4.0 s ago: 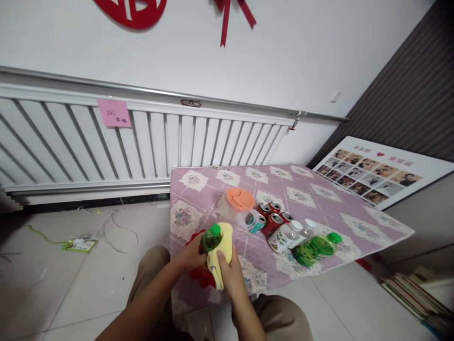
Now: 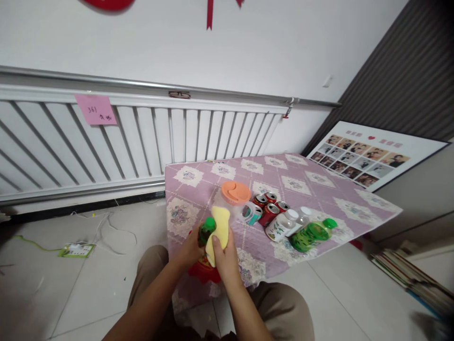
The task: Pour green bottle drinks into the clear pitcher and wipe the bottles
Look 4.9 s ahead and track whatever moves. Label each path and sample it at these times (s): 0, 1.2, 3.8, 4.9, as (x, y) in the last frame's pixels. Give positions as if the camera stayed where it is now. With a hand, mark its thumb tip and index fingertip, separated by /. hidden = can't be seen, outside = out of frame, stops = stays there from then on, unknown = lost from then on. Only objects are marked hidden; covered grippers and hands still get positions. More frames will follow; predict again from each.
green plastic drink bottle: (206, 233) (209, 238) (303, 243) (300, 241)
yellow cleaning cloth: (219, 231) (246, 251) (248, 262) (248, 262)
left hand: (212, 248)/(209, 222) (210, 246)/(205, 224) (190, 245)/(187, 235) (191, 246)/(190, 239)
right hand: (216, 235)/(223, 223) (238, 267)/(241, 252) (291, 252)/(304, 250) (268, 277)/(263, 270)

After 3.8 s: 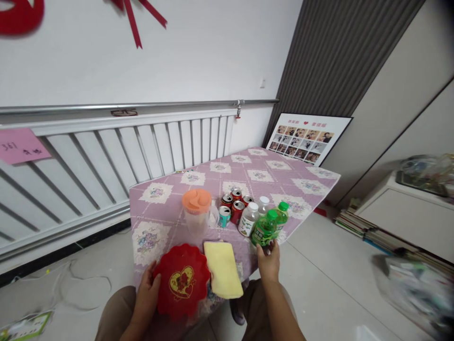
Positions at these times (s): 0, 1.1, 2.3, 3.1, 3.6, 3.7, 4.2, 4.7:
clear plastic pitcher: (197, 217) (197, 217) (197, 217) (197, 217) (197, 215) (197, 211) (182, 240) (180, 268)
orange pitcher lid: (196, 200) (196, 200) (196, 200) (196, 200) (196, 198) (197, 196) (181, 222) (175, 248)
left hand: (157, 271)/(156, 260) (157, 273)/(157, 264) (162, 279)/(164, 244) (143, 266)/(144, 258) stops
right hand: (258, 242)/(270, 236) (238, 277)/(235, 271) (207, 267)/(204, 237) (212, 252)/(220, 232) (206, 211)/(209, 206) (206, 210)/(208, 210) (196, 242)/(200, 245) (196, 271)/(196, 276)

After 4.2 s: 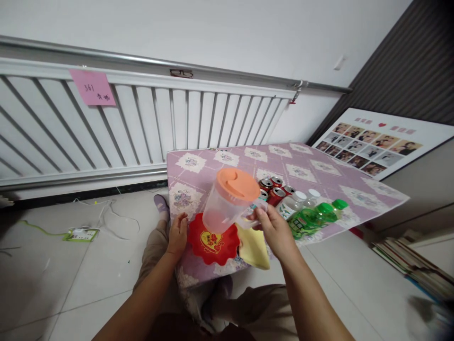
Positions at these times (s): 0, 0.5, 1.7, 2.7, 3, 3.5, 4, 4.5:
clear plastic pitcher: (226, 206) (219, 230) (218, 234) (217, 234) (217, 233) (217, 234) (217, 233) (217, 227)
orange pitcher lid: (238, 186) (226, 209) (232, 212) (236, 214) (236, 213) (236, 214) (230, 212) (228, 193)
right hand: (256, 207)/(252, 213) (247, 232)/(243, 238) (247, 233)/(244, 237) (247, 233)/(243, 231) stops

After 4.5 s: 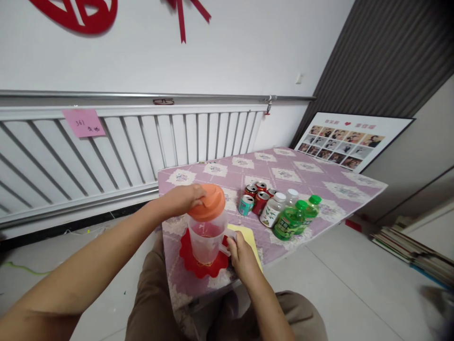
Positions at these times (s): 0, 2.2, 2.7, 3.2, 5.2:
green plastic drink bottle: (291, 221) (291, 221) (291, 221) (291, 221) (286, 231)
orange pitcher lid: (207, 202) hidden (179, 217) stops
right hand: (228, 238)/(226, 238) (228, 237)/(226, 240) (229, 238)/(227, 241) (251, 240)/(250, 231) (274, 240)/(283, 233)

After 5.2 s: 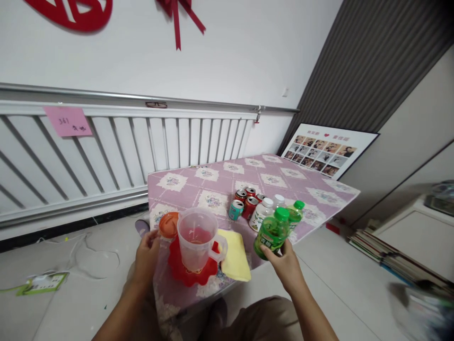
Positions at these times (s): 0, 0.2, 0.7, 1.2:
green plastic drink bottle: (272, 234) (258, 234) (245, 235) (237, 235)
right hand: (261, 243)/(269, 236) (251, 246)/(258, 230) (246, 252)/(248, 226) (242, 250)/(242, 224)

